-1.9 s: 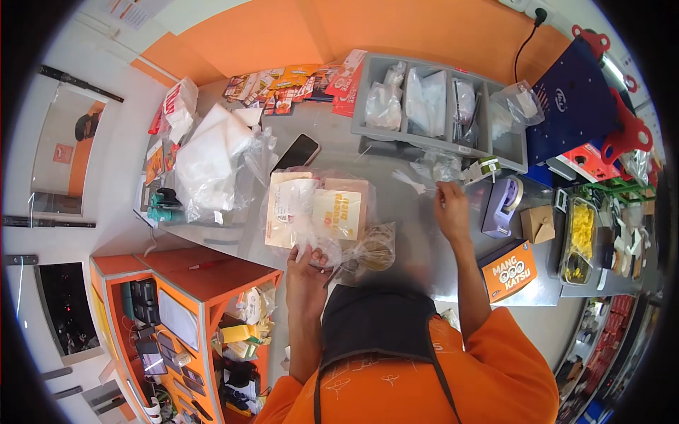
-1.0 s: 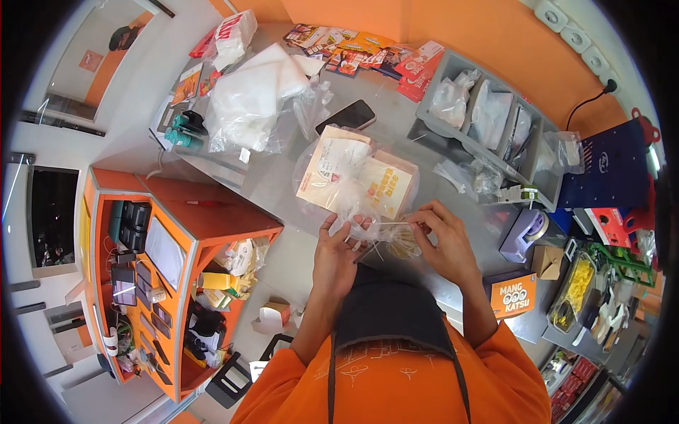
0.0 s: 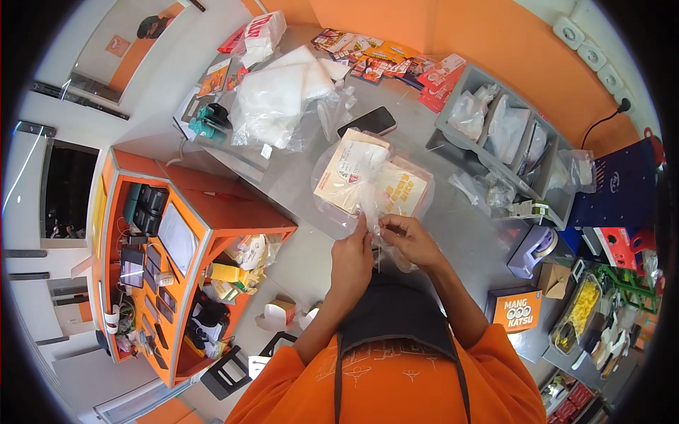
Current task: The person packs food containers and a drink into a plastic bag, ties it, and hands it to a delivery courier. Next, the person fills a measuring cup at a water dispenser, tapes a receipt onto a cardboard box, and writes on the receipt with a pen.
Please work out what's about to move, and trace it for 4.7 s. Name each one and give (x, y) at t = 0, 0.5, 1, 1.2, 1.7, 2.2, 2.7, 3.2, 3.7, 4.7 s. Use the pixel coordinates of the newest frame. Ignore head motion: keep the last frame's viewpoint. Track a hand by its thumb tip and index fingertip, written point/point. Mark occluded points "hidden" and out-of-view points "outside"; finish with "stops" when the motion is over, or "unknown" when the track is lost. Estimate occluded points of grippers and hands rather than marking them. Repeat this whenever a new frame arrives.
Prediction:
clear plastic bag of food boxes and drink: (373, 188) (382, 188) (385, 188) (389, 188) (394, 185) (392, 187) (392, 188) (391, 187) (392, 186) (355, 200)
thin white zip tie: (380, 246) (386, 245) (390, 247) (398, 244) (418, 215) (408, 216) (406, 217) (406, 217) (407, 220) hidden
left hand: (371, 235)/(365, 217) (377, 244)/(370, 232) (388, 243)/(386, 232) (388, 236)/(383, 226) (414, 217)/(414, 213) (402, 222)/(408, 214) (401, 224)/(405, 215) (401, 224)/(404, 215) (401, 226)/(404, 217) (405, 239)/(406, 225)
right hand: (379, 232)/(376, 231) (386, 227)/(380, 225) (404, 231)/(400, 231) (413, 230)/(412, 230) (424, 205)/(427, 199) (412, 218)/(410, 213) (410, 216)/(436, 218) (411, 218)/(430, 224) (412, 227)/(425, 230) (409, 217)/(410, 222)

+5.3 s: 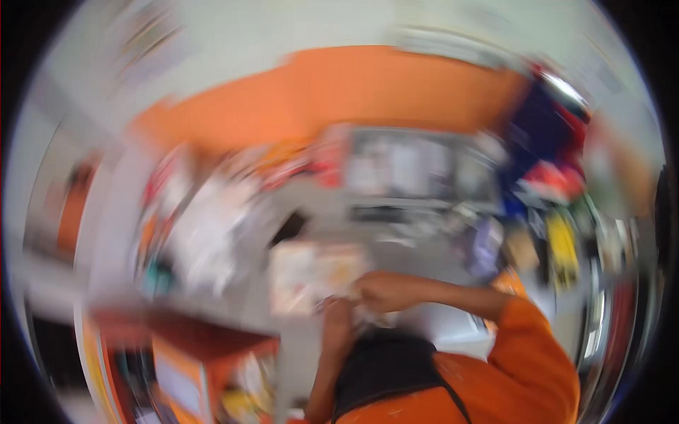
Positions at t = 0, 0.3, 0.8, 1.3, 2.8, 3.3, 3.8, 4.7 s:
clear plastic bag of food boxes and drink: (318, 280) (318, 279) (326, 279) (326, 282) (325, 276) (330, 275) stops
right hand: (361, 303)/(361, 298) (348, 304)/(350, 299) (363, 310)/(360, 312) (347, 299)/(351, 303) (358, 316)/(352, 319) (353, 315)/(353, 317) (352, 315)/(351, 318) (363, 319)/(362, 319)

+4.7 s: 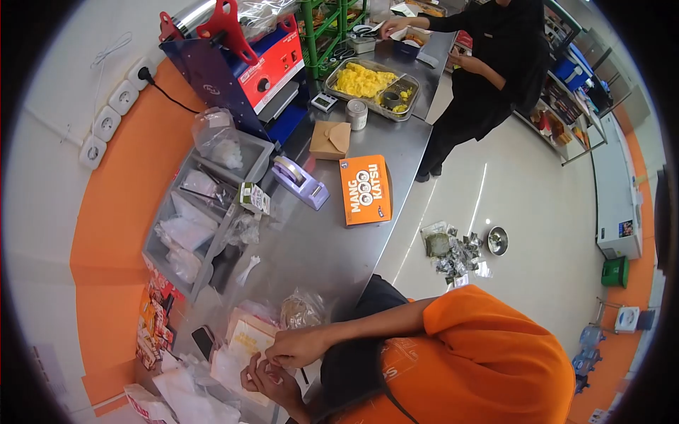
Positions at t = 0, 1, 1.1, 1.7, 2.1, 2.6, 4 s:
clear plastic bag of food boxes and drink: (258, 342) (281, 319) (276, 313) stops
orange Mang Katsu box: (365, 190) (360, 190) (355, 190) (349, 186) (349, 185) (351, 185) (353, 190)
white paper receipt: hidden (388, 162) (388, 162) (377, 167) (383, 168) (385, 168) (391, 178)
left hand: (272, 363)/(265, 361) (324, 292)/(290, 271) (380, 237)/(353, 210) (364, 200)/(360, 169) (365, 199)/(361, 169) (368, 198)/(363, 167) (373, 201)/(365, 171)
right hand: (281, 363)/(282, 363) (359, 220)/(382, 187) (362, 223)/(377, 192) (395, 189)/(388, 178) (404, 185)/(397, 177) (403, 183)/(400, 174) (388, 136)/(392, 117)

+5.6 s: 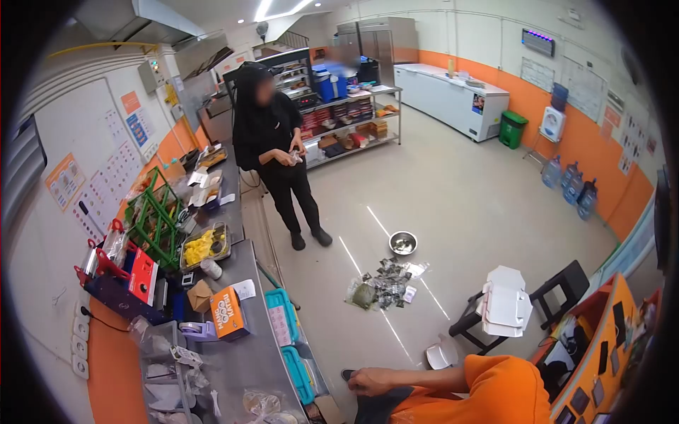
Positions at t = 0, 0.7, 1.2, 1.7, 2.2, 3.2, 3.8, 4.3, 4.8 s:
clear plastic bag of food boxes and drink: (265, 409) outside outside outside outside hidden hidden hidden hidden
left hand: outside/(236, 422) outside outside outside unknown
right hand: (357, 391)/(356, 387) (335, 374)/(329, 371) outside/(242, 423) outside outside unknown

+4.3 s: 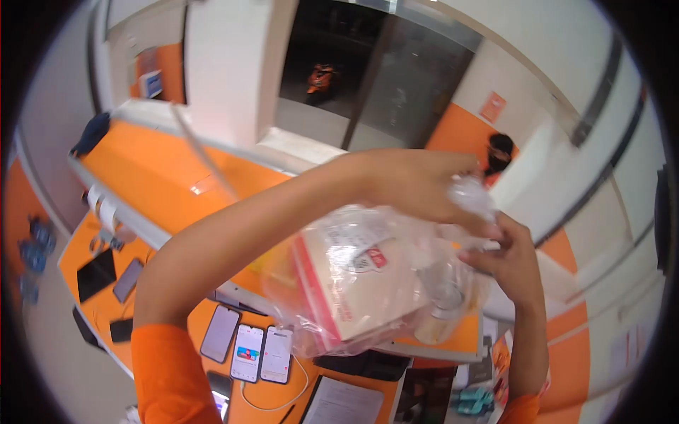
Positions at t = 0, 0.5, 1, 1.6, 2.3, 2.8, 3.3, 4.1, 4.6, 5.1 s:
clear plastic bag of food boxes and drink: (366, 278) (409, 284) (383, 196) (372, 202) (381, 219) (384, 219) (376, 214) hidden hidden hidden
thin white zip tie: hidden (503, 179) (483, 101) (441, 122) hidden hidden (444, 140) hidden hidden hidden
left hand: (490, 219)/(464, 203) (484, 145)/(478, 156) (471, 77)/(461, 80) (433, 98)/(418, 104) (441, 106)/(415, 115) (438, 109)/(411, 118) (428, 107)/(400, 118) unknown
right hand: (463, 254)/(471, 220) (492, 263)/(489, 237) (442, 168)/(455, 145) (406, 162)/(419, 149) (416, 189)/(428, 188) (426, 202)/(448, 187) outside unknown

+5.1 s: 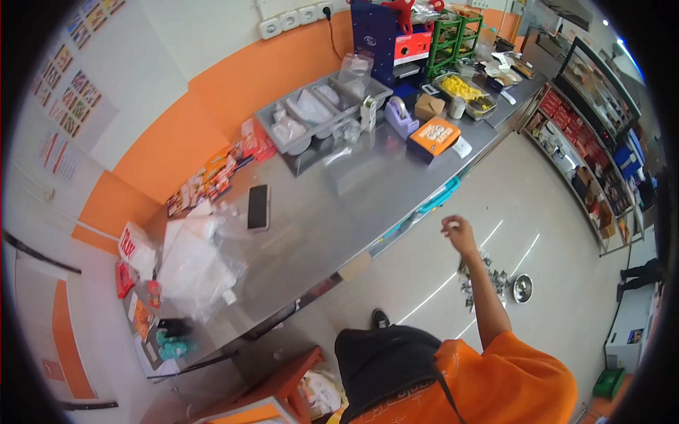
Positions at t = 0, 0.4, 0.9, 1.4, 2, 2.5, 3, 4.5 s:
orange Mang Katsu box: (434, 138) (434, 138) (429, 145) (422, 153) (404, 160) (381, 168) hidden hidden
white paper receipt: (462, 146) (462, 146) (458, 137) (460, 133) (449, 141) (424, 148) hidden hidden
left hand: outside (428, 168)/(416, 148) (440, 158)/(433, 140) (431, 164)/(423, 148) (414, 173)/(403, 157) (389, 186)/(377, 160) (527, 146)/(529, 131) (613, 234)/(610, 233)
right hand: (444, 224)/(443, 223) (471, 138)/(475, 134) (469, 145)/(470, 139) (477, 134)/(474, 125) (455, 156)/(446, 136) (429, 165)/(425, 146) (538, 221)/(538, 223) (628, 282)/(627, 283)

